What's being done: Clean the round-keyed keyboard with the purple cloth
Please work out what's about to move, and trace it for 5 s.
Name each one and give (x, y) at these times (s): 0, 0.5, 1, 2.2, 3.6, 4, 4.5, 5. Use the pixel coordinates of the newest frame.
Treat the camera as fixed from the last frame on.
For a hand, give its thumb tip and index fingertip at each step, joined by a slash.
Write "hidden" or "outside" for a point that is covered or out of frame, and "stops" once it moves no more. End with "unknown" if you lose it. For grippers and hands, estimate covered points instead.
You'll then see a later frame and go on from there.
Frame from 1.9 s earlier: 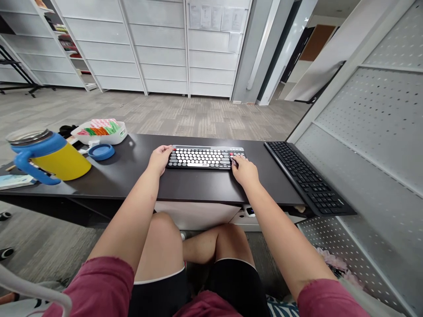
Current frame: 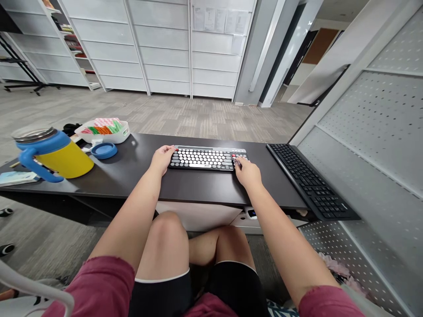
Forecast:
small dark purple cloth: (239, 165) (251, 162) (246, 163) (237, 164) stops
right hand: (238, 164)/(235, 159) (253, 160)/(250, 157) (245, 162)/(242, 158) (238, 166)/(236, 161) (233, 166)/(230, 163) stops

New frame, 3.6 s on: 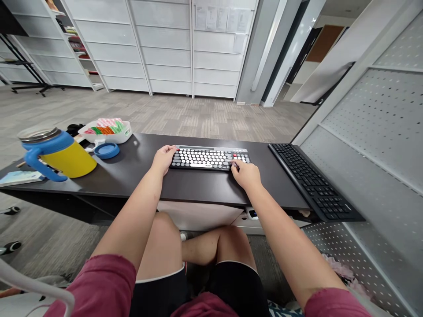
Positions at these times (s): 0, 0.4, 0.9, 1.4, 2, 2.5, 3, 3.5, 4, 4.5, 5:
small dark purple cloth: (236, 166) (236, 167) (236, 166) (236, 166) (237, 166) (236, 167) (238, 166) (257, 157) (242, 164) (261, 159) (240, 165)
right hand: (234, 166)/(231, 163) (234, 166)/(231, 163) (234, 166)/(231, 163) (235, 166)/(232, 163) (235, 166)/(231, 163) (235, 166)/(232, 163) (235, 166)/(232, 163) (261, 154)/(260, 149) (240, 164)/(237, 159) (265, 155)/(265, 151) (239, 163)/(236, 160)

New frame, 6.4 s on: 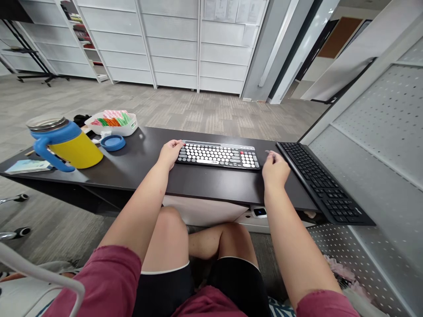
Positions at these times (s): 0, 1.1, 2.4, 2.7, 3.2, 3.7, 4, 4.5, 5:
small dark purple cloth: (272, 158) (256, 162) stops
right hand: (269, 156)/(266, 153) (253, 159)/(251, 156) (253, 160)/(251, 159) stops

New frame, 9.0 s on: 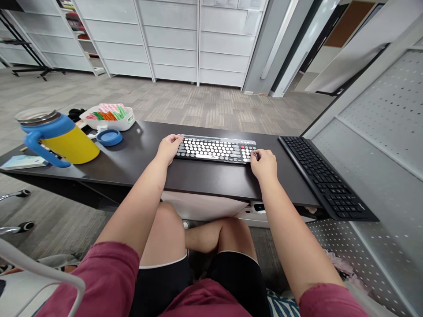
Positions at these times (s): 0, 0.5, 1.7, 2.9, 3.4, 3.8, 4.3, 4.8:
small dark purple cloth: (257, 157) (255, 156) (255, 154) (243, 158) stops
right hand: (253, 156)/(251, 155) (253, 155)/(249, 154) (257, 153)/(255, 149) (243, 157)/(238, 153) stops

